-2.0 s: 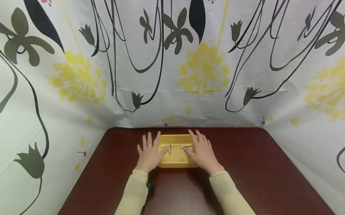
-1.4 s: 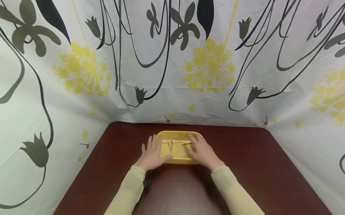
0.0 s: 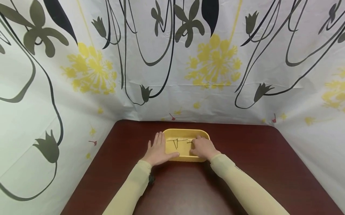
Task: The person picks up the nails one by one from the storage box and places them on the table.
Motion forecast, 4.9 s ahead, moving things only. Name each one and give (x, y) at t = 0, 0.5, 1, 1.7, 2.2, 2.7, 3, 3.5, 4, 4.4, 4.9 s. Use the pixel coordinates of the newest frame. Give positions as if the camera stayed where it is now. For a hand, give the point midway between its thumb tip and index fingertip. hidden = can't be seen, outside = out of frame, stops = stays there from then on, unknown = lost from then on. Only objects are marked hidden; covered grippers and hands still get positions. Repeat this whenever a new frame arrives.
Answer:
thin dark nail: (189, 142) (189, 142) hidden hidden hidden (191, 142) (191, 141) (194, 142) (202, 143) (206, 143) (213, 144)
right hand: (196, 148) (196, 145) (196, 145) (194, 146) (194, 146) (196, 145) (197, 145) (202, 146) (209, 144) (214, 144) (222, 146)

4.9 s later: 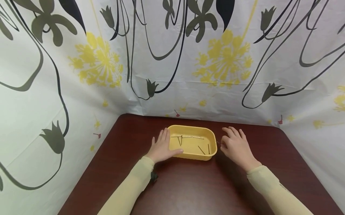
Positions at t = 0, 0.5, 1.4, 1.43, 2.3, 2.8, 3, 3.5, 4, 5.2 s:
thin dark nail: (219, 143) (227, 145) (234, 152) (234, 152) (234, 155) (234, 155) (234, 155) hidden hidden hidden
right hand: (227, 145) (235, 148) (241, 156) (241, 157) (242, 159) (241, 158) (240, 156) (234, 147) (225, 138) (208, 136)

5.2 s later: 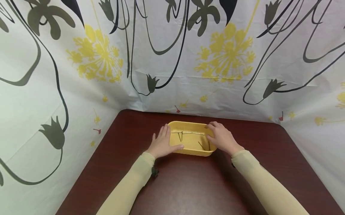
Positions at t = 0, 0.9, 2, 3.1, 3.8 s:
right hand: (209, 132) (201, 136) stops

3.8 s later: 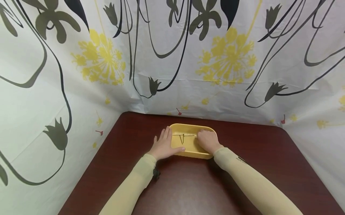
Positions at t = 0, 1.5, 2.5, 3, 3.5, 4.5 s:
thin dark nail: hidden (200, 139) (181, 145) stops
right hand: (203, 139) (207, 142) (216, 147) (214, 147) (210, 145) (211, 146)

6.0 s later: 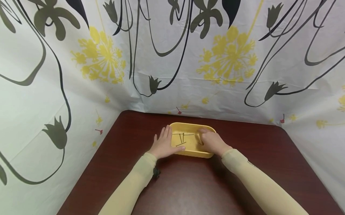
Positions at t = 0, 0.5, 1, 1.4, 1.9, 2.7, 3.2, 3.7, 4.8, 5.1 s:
thin dark nail: (199, 139) (201, 139) (206, 139) (209, 138) (216, 137) (228, 140) (234, 146) (235, 150) stops
right hand: (205, 145) (209, 145) (213, 143) (217, 142) (223, 142) (235, 145) (242, 151) (243, 155) stops

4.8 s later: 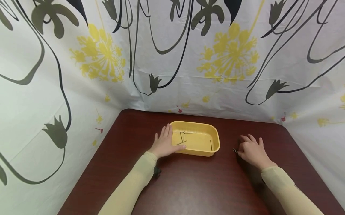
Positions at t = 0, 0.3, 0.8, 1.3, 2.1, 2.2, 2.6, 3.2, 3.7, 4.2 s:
right hand: (243, 153) (242, 153) (239, 145) (233, 135) (216, 131) (214, 132) (212, 138) (214, 142) (212, 142) (212, 142)

